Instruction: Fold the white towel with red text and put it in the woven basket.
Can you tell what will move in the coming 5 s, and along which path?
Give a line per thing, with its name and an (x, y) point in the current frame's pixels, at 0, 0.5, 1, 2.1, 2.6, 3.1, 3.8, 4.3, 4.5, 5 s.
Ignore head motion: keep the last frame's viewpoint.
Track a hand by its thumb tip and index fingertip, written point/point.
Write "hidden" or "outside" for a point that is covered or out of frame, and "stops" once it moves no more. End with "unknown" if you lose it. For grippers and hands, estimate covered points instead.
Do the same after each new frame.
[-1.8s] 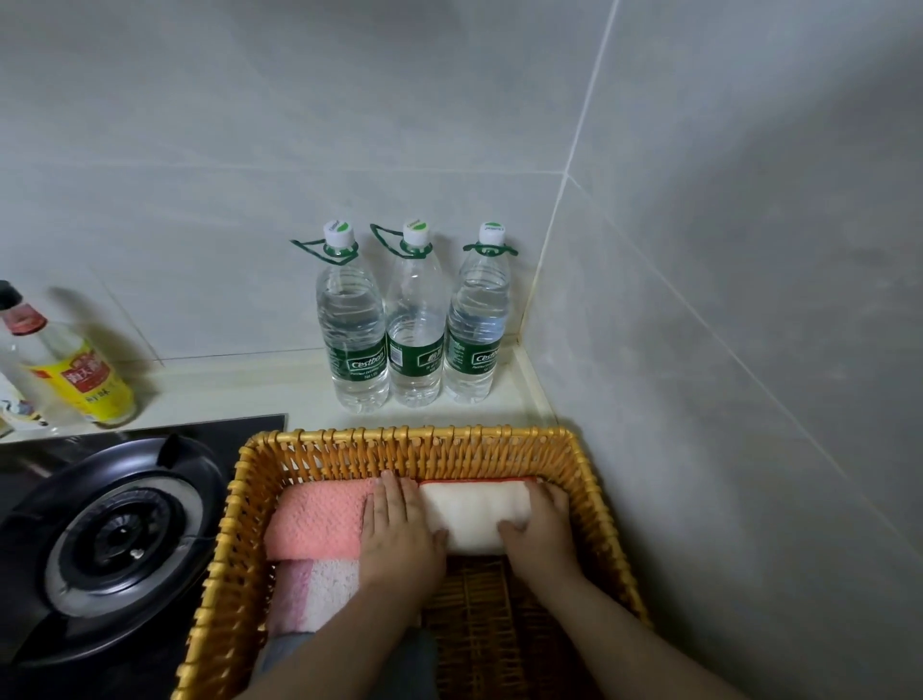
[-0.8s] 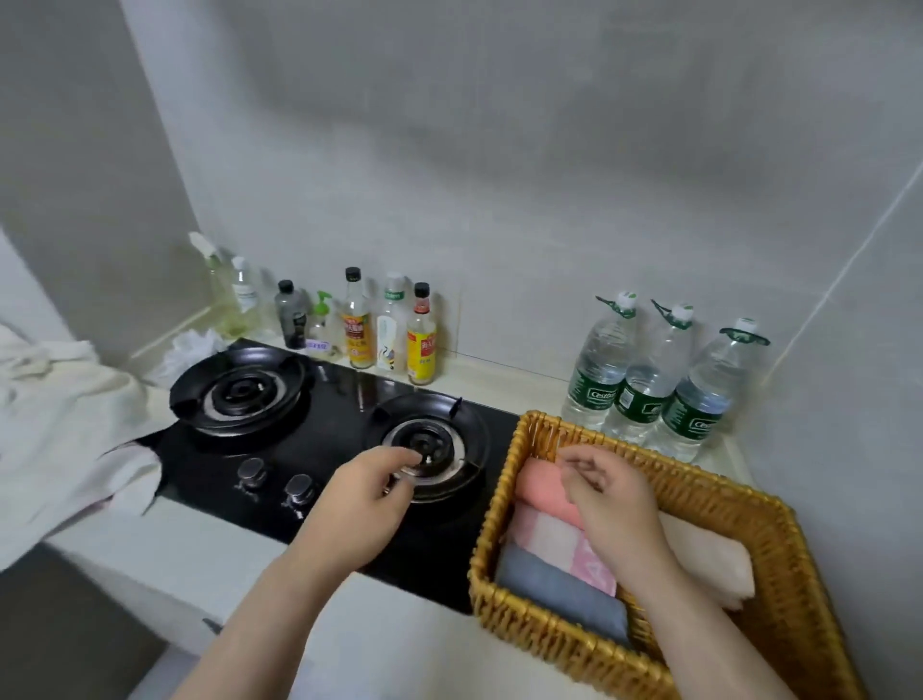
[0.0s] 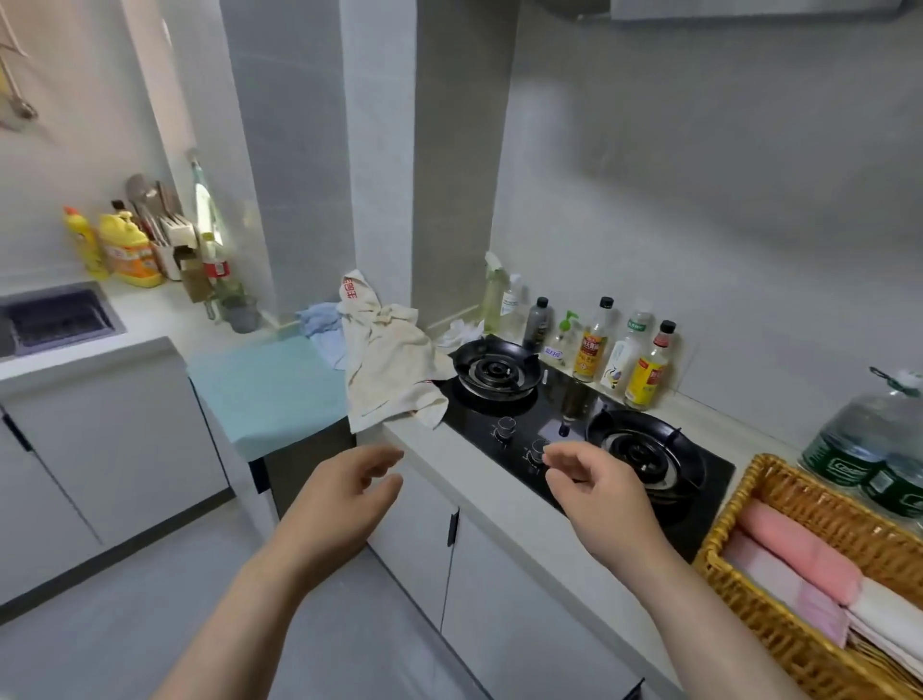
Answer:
white towel with red text: (387, 358) (387, 358) (387, 358) (387, 358) (387, 358) (387, 358) (372, 344) (336, 355) stops
left hand: (395, 474)/(406, 447) (292, 470)/(305, 446) (233, 397)/(241, 384) (266, 310)/(273, 302) (326, 334)/(332, 328) (359, 400)/(372, 393) (309, 365)/(312, 357) (246, 370)/(247, 365) (241, 373)/(238, 370) (249, 382)/(238, 382)
right hand: (550, 472)/(539, 451) (426, 448)/(414, 432) (354, 384)/(345, 369) (360, 326)/(358, 317) (376, 362)/(375, 352) (396, 386)/(404, 377) (357, 372)/(359, 359) (289, 393)/(289, 379) (277, 404)/(281, 389) (250, 385)/(259, 386)

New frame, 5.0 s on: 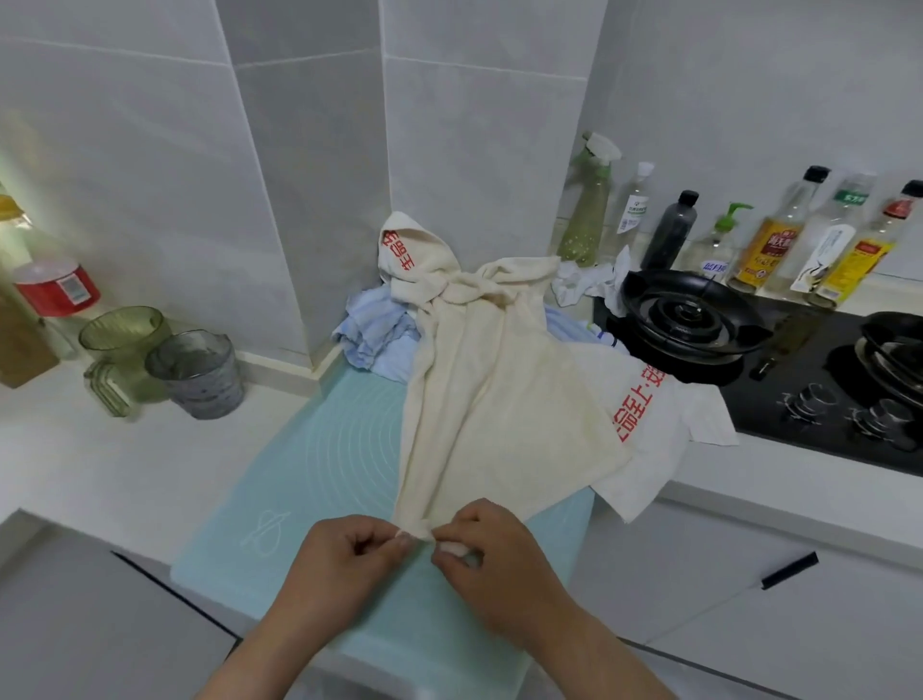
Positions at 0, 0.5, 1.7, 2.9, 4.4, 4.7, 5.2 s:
white towel with red text: (487, 397) (492, 410) (474, 544) (448, 497) (439, 529) stops
left hand: (409, 541)/(407, 563) (425, 511)/(446, 501) (422, 642)/(384, 651) (409, 429)/(421, 416) (418, 541)/(399, 541) (400, 541)/(418, 540) (400, 544)/(424, 540)
right hand: (431, 552)/(424, 534) (486, 553)/(466, 548) outside (527, 516)/(510, 526) (422, 546)/(412, 560) (419, 546)/(411, 560) (425, 535)/(418, 538)

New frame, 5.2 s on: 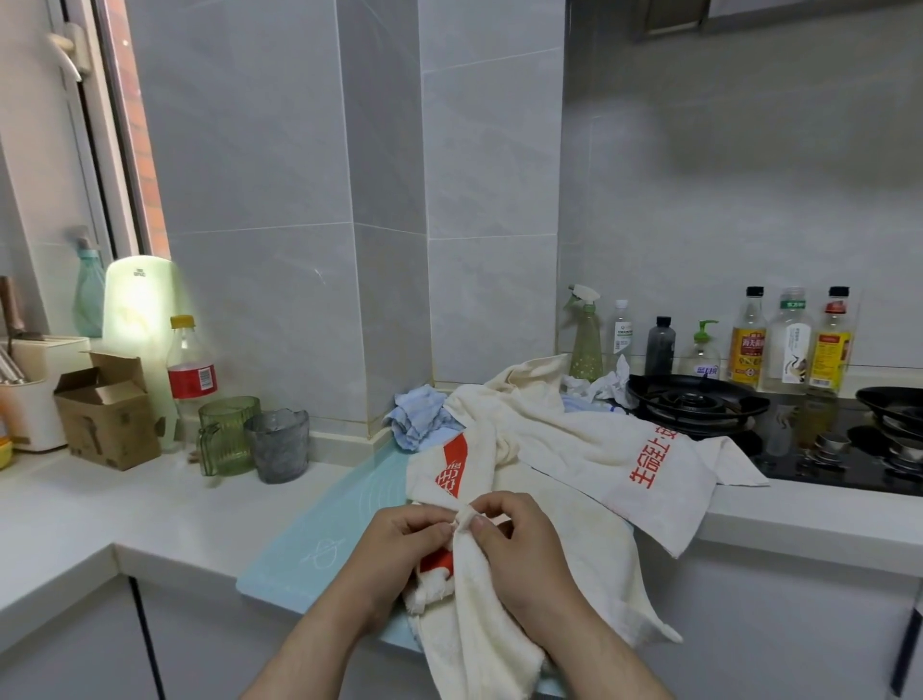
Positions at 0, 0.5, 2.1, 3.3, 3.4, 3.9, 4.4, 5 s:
white towel with red text: (483, 574) (497, 571) (681, 403) (560, 364) (566, 364) (572, 382) (468, 436) (471, 510)
left hand: (449, 532)/(471, 523) (457, 572)/(487, 535) (490, 592)/(455, 558) (222, 153)/(168, 130) (230, 151)/(163, 149) (187, 118)/(167, 91) (283, 213)/(284, 225) (386, 407)/(392, 407)
right hand: (472, 513)/(465, 511) (519, 493)/(500, 486) outside outside outside outside (666, 215)/(647, 217) (568, 403)/(567, 393)

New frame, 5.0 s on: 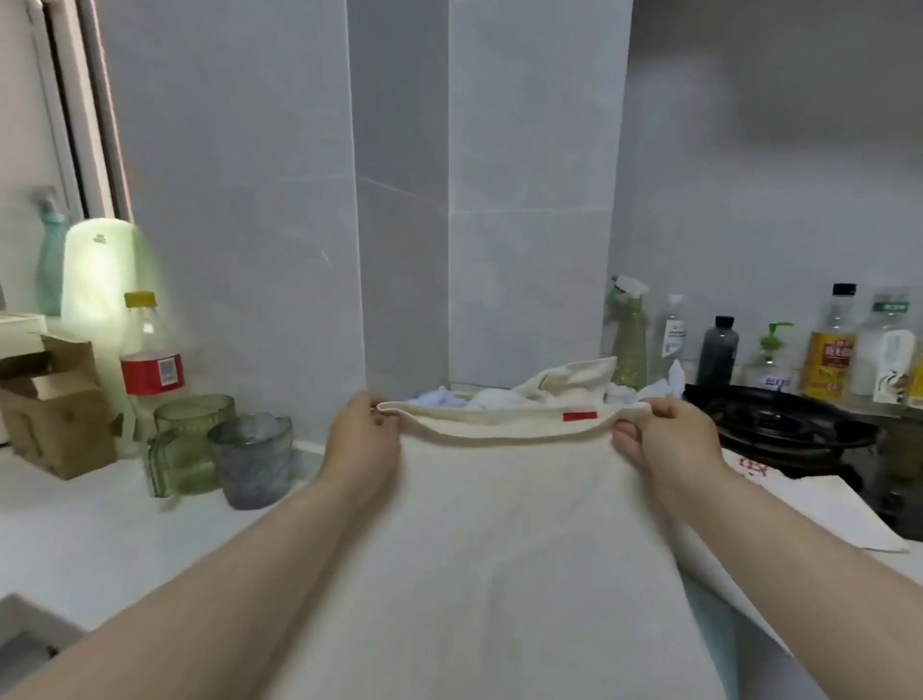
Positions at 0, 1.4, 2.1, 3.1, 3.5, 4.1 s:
white towel with red text: (498, 563) (503, 583) (513, 595) (517, 594) (519, 617) outside
left hand: (390, 418)/(398, 418) (430, 547)/(424, 530) (262, 689)/(275, 642) (283, 658)/(285, 683) outside/(276, 671) outside
right hand: (630, 424)/(628, 411) (560, 593)/(557, 554) outside outside outside outside

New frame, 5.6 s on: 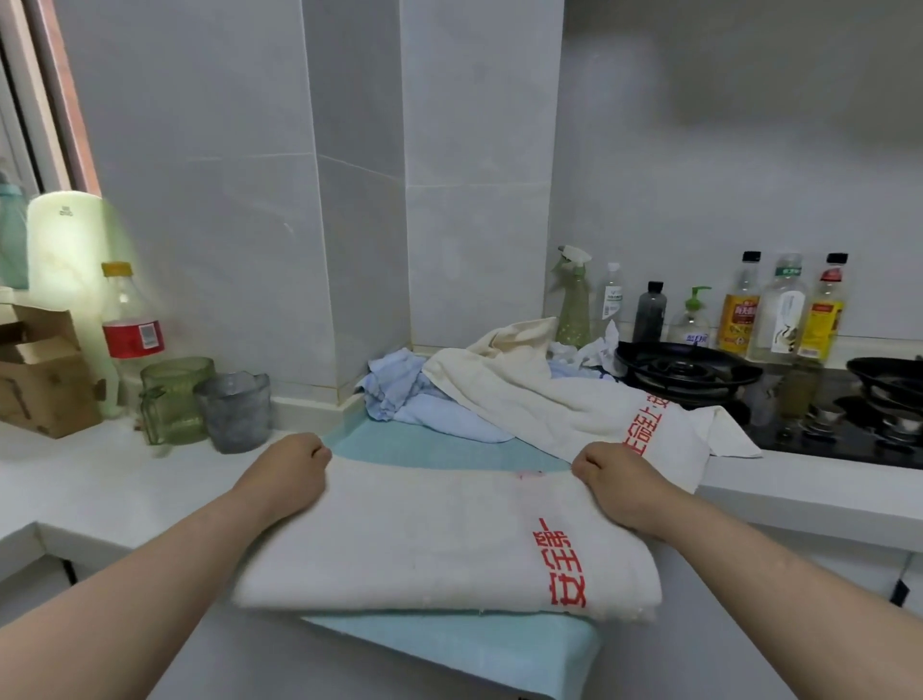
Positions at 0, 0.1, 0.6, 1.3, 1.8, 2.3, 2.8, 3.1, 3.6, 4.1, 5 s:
white towel with red text: (450, 538) (451, 538) (447, 538) (390, 513) (378, 515) (372, 520) (374, 524) (374, 520) (366, 523) (390, 520) (474, 537)
left hand: (317, 447)/(313, 471) (322, 447)/(318, 470) (345, 448)/(337, 458) (290, 446)/(265, 462) (195, 546)/(198, 555) (203, 562)/(197, 577) (349, 505)/(350, 476) (466, 535)/(443, 482) (471, 550)/(446, 482) (439, 519)/(436, 499) (475, 453)/(490, 464)
right hand: (577, 460)/(581, 483) (575, 459)/(580, 483) (564, 461)/(571, 482) (493, 438)/(509, 447) (554, 507)/(555, 518) (529, 530)/(548, 541) (550, 565)/(555, 562) (552, 564)/(553, 556) (521, 491)/(517, 488) (541, 518)/(520, 477) (561, 429)/(553, 408)

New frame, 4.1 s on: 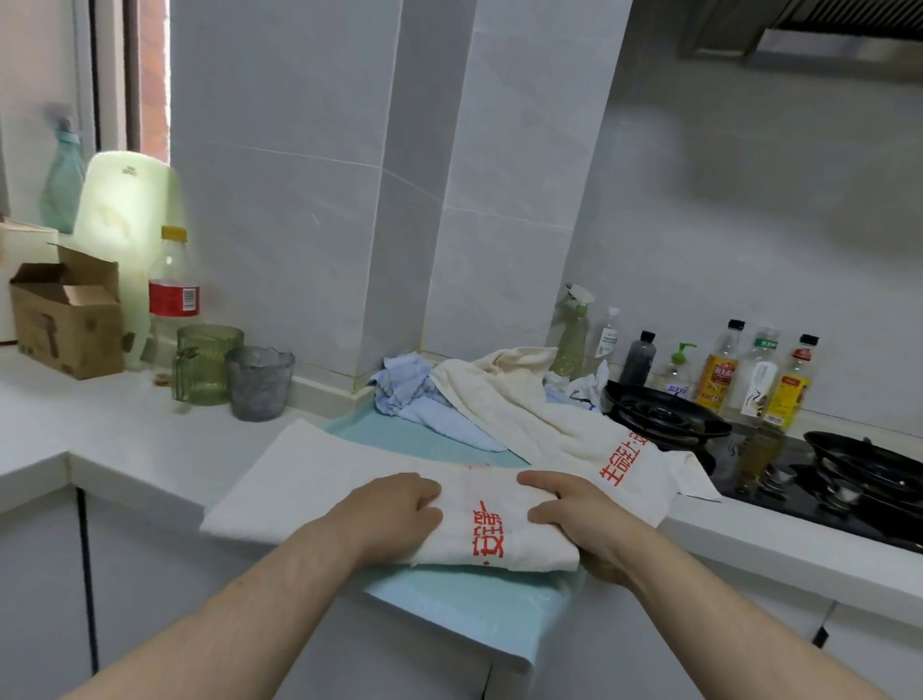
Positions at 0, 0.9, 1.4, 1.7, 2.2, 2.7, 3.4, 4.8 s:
white towel with red text: (397, 501) (472, 526) (442, 529) (454, 525) (413, 507) (409, 513) (425, 520) (430, 507)
left hand: (443, 505)/(439, 490) (481, 453)/(490, 467) (457, 441)/(468, 460) (472, 478)/(474, 445) (363, 487)/(385, 435) (355, 503)/(374, 439) (404, 491)/(401, 459) (444, 459)/(457, 446)
right hand: (530, 519)/(515, 482) (565, 442)/(556, 425) (492, 462)/(488, 446) (486, 541)/(505, 491) (471, 546)/(458, 493) (446, 577)/(420, 546) (435, 511)/(455, 474) (480, 515)/(495, 475)

